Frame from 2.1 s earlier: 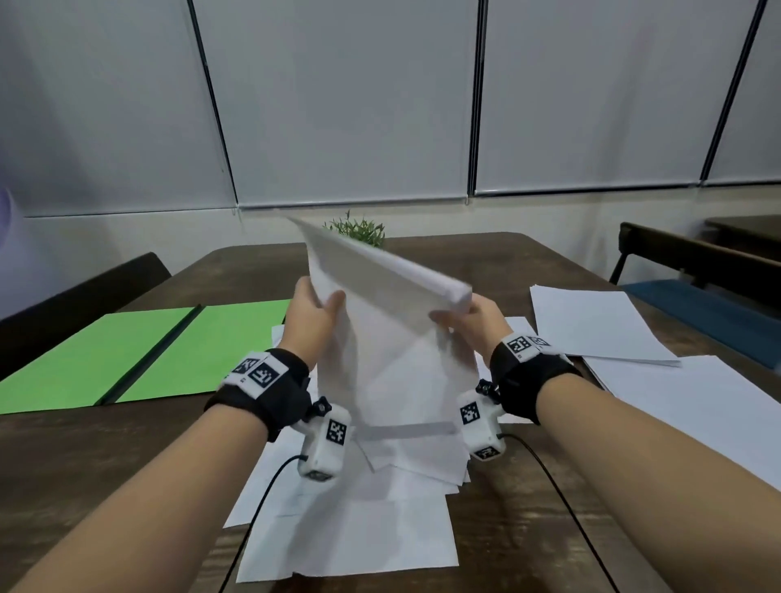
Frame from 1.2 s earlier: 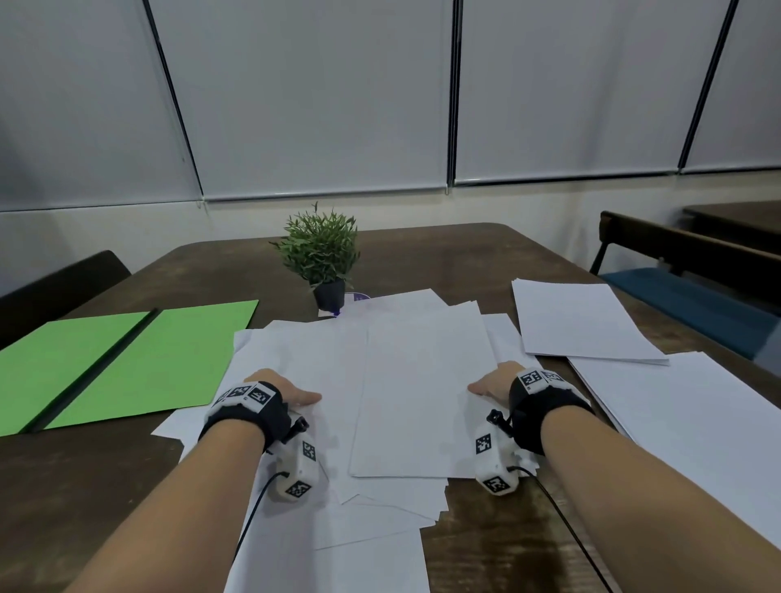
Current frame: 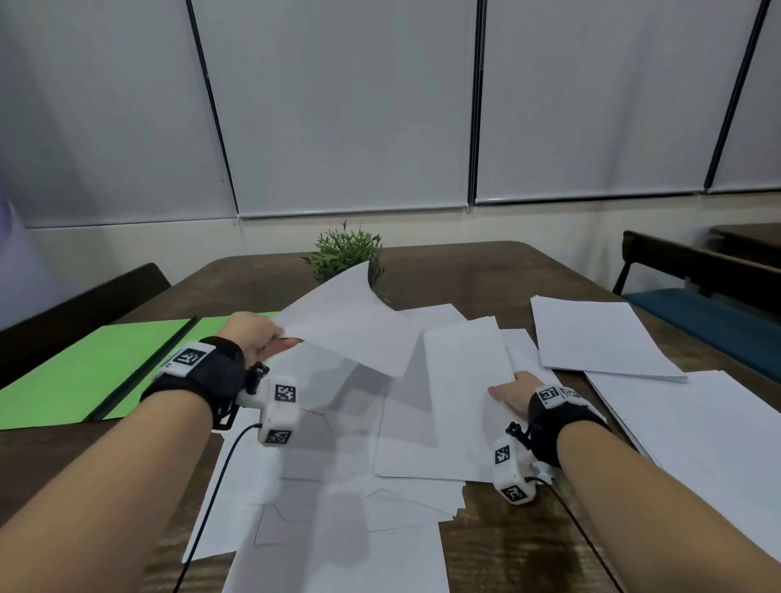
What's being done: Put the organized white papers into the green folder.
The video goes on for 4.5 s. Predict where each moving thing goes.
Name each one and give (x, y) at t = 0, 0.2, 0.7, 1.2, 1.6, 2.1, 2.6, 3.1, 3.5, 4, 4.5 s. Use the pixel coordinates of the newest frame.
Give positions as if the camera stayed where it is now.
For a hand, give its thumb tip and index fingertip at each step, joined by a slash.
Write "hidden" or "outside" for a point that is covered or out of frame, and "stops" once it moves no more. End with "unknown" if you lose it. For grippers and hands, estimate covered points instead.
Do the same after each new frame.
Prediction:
stack of white papers: (445, 406) (442, 424) (443, 400) (442, 402) (442, 402) (443, 401) (446, 401) (442, 399) (445, 421) (443, 407) (446, 404)
white paper sheet: (351, 324) (391, 355) (440, 387) hidden hidden hidden hidden hidden hidden hidden hidden
white paper sheet: hidden hidden hidden hidden hidden (337, 362) (323, 316) (298, 288) (421, 378) (441, 407) hidden
left hand: (280, 337)/(280, 328) (325, 375)/(326, 359) (344, 383)/(314, 392) (348, 405)/(321, 400) (338, 403)/(305, 395) (285, 370)/(278, 367) (244, 304)/(243, 293) (209, 300)/(207, 287) (347, 381)/(335, 364) (349, 384)/(326, 397) (369, 387)/(331, 384)
right hand: (490, 389)/(506, 393) (514, 342)/(515, 378) (484, 405)/(506, 388) (492, 408)/(507, 390) (489, 409)/(502, 394) (490, 407)/(505, 393) (488, 383)/(504, 393) (494, 368)/(504, 389) (511, 336)/(513, 376) (500, 400)/(511, 389) (483, 404)/(508, 392)

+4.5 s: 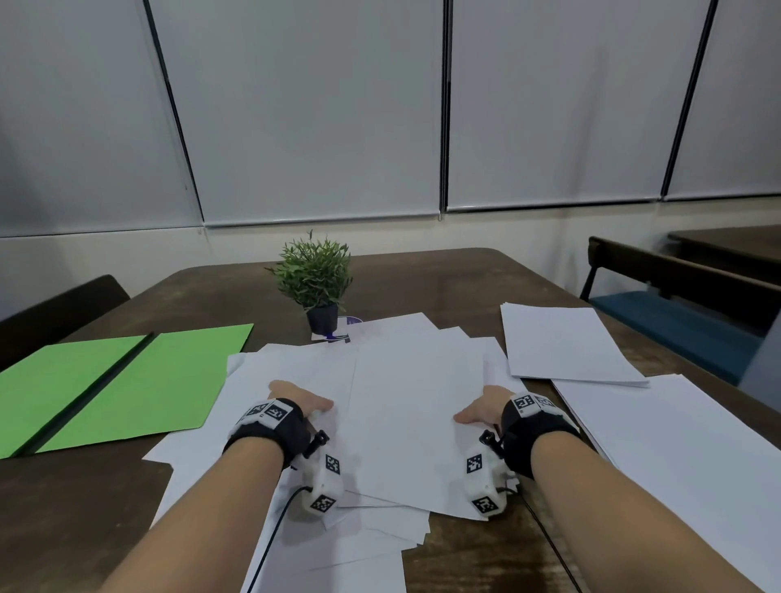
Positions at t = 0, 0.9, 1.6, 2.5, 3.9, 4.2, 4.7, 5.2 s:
stack of white papers: (415, 418) (417, 430) (409, 426) (381, 425) (351, 274) (335, 274) (345, 310) (326, 263)
white paper sheets: hidden (327, 274) (371, 397) (353, 416) hidden hidden hidden hidden
left hand: (334, 404)/(295, 402) (304, 214)/(262, 138) (301, 386)/(289, 401) (305, 451)/(281, 451) (300, 269)/(259, 248) (297, 274)/(211, 240) (278, 281)/(253, 224) (279, 245)/(240, 208)
right hand: (452, 418)/(477, 403) (464, 381)/(474, 403) (483, 352)/(464, 390) (451, 386)/(472, 412) (405, 314)/(414, 287) (399, 314)/(397, 291) (398, 309)/(402, 296) (360, 283)/(378, 251)

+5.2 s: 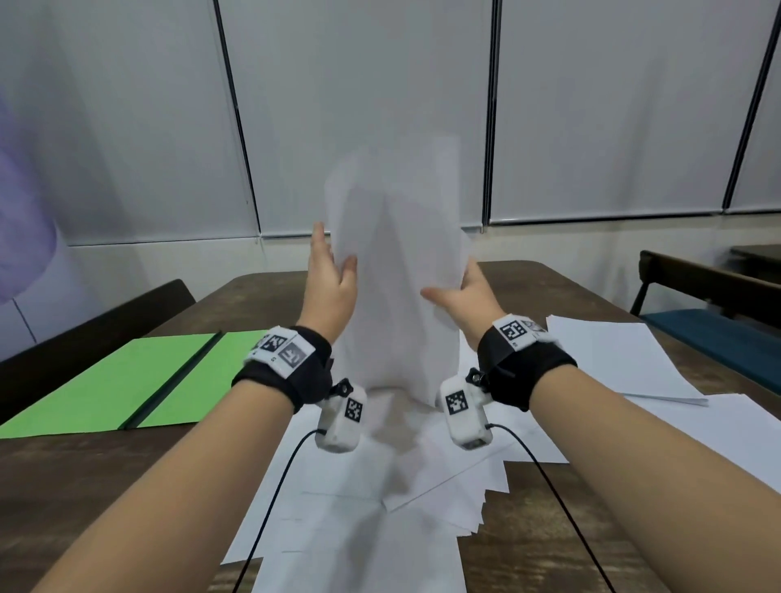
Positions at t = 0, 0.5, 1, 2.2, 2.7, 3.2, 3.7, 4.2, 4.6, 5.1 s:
stack of white papers: (397, 271) (389, 284) (394, 295) (206, 433) (91, 526) (120, 504) stops
bundle of white papers: hidden hidden hidden hidden (422, 431) (422, 431) (419, 427) (413, 445) (405, 414) (389, 403)
left hand: (352, 255)/(320, 223) (346, 268)/(309, 235) (348, 306)/(331, 298) (145, 450)/(142, 447) (20, 537)/outside (214, 402)/(198, 412) (372, 410)/(337, 410) (381, 440)/(357, 430) (358, 421)/(346, 425) (347, 420)/(349, 417)
right hand: (422, 290)/(438, 261) (426, 299)/(428, 273) (430, 323)/(441, 306) (255, 442)/(259, 435) (142, 537)/(171, 536) (314, 404)/(347, 416) (451, 452)/(495, 434) (464, 462)/(480, 407) (452, 434)/(503, 401) (461, 403)/(496, 397)

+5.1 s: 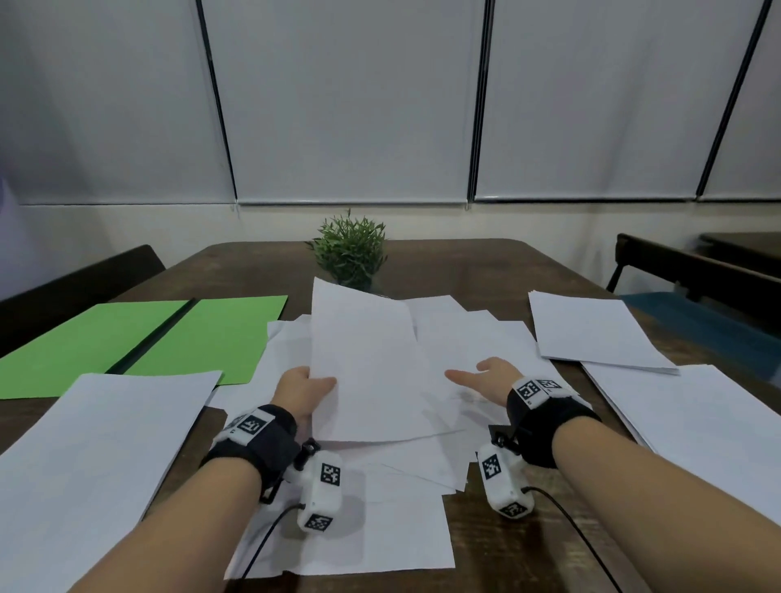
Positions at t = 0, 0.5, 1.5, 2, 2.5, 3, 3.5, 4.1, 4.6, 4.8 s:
bundle of white papers: (376, 367) (384, 329) (392, 358) (416, 422) (401, 359) (405, 260) (400, 296) (432, 400) stops
left hand: (330, 385)/(333, 382) (319, 353)/(326, 344) (322, 360)/(320, 371) (360, 410)/(341, 385) (354, 376)/(350, 365) (359, 298)/(347, 281) (347, 299)/(349, 303) (341, 386)/(316, 389) (305, 387)/(290, 387) (323, 376)/(297, 384)
right hand: (448, 369)/(481, 365) (441, 346)/(478, 352) (507, 356)/(507, 365) (482, 396)/(494, 361) (471, 339)/(483, 320) (439, 298)/(441, 276) (446, 310)/(451, 304) (483, 389)/(511, 387) (487, 393)/(511, 394) (489, 392)/(514, 390)

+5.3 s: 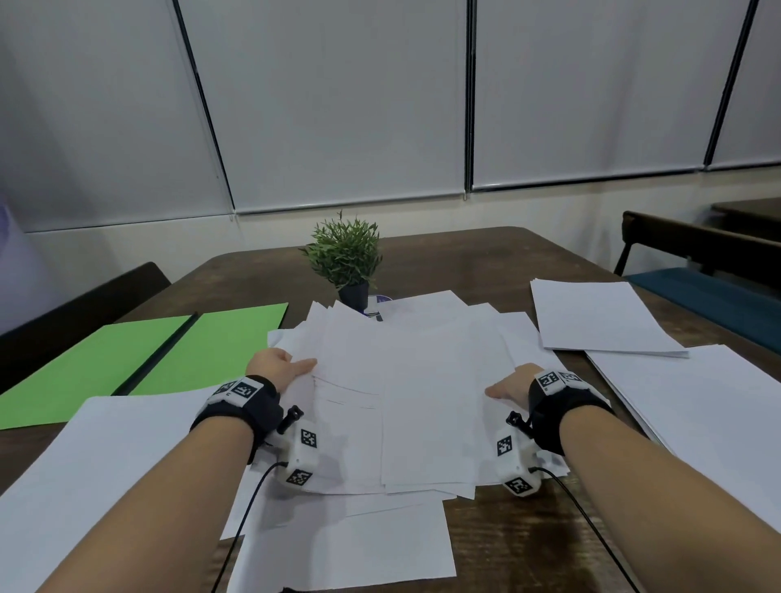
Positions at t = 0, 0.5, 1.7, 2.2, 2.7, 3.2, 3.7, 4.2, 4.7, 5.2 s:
bundle of white papers: (430, 403) (432, 399) (440, 412) (442, 413) (444, 416) (444, 408) (475, 394) (434, 411) (391, 336) (366, 293)
white paper sheets: (336, 379) (293, 289) hidden hidden hidden hidden hidden hidden hidden hidden
white paper sheet: hidden hidden hidden (339, 353) (323, 295) (325, 255) (419, 405) hidden hidden hidden
left hand: (313, 362)/(286, 375) (247, 262)/(241, 265) (339, 392)/(314, 392) (310, 383)/(303, 383) (225, 267)/(221, 257) (212, 126)/(196, 113) (338, 281)/(321, 268) (368, 377)/(327, 372) (331, 303)/(303, 299) (324, 259)/(283, 228)
right hand: (488, 388)/(514, 383) (488, 377)/(512, 386) (496, 389)/(519, 375) (498, 388)/(519, 375) (500, 374)/(515, 373) (508, 369)/(507, 372) (505, 334)/(502, 372) (483, 401)/(484, 387) (456, 325)/(448, 306) (408, 298)/(417, 271)

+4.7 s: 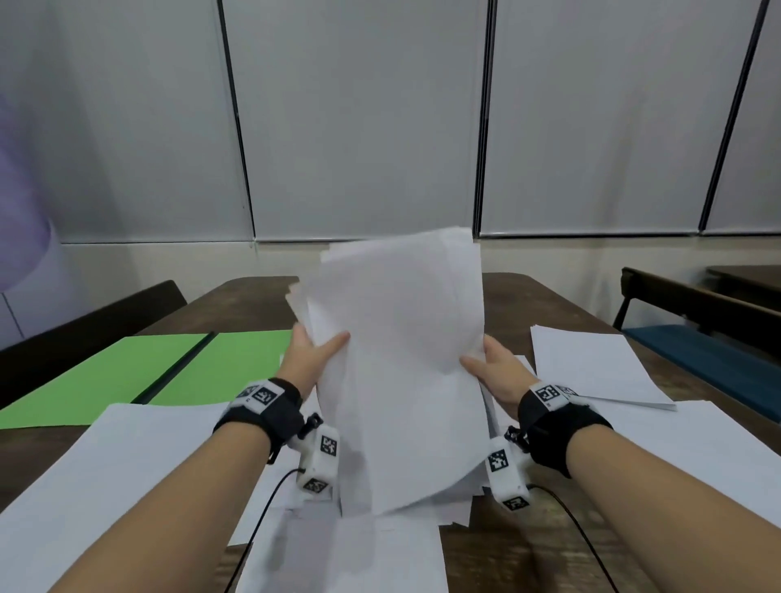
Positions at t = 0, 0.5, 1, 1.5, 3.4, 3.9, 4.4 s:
bundle of white papers: (400, 367) (381, 325) (382, 334) (441, 422) hidden (433, 434) (399, 327)
white paper sheets: hidden hidden hidden (340, 412) (429, 406) hidden hidden
left hand: (349, 332)/(323, 326) (348, 293)/(315, 264) (335, 335)/(319, 319) (349, 410)/(323, 417) (357, 294)/(340, 281) (378, 396)/(340, 397) (362, 306)/(331, 294)
right hand: (460, 361)/(454, 343) (419, 333)/(428, 309) (422, 361)/(423, 348) (487, 419)/(494, 416) unknown

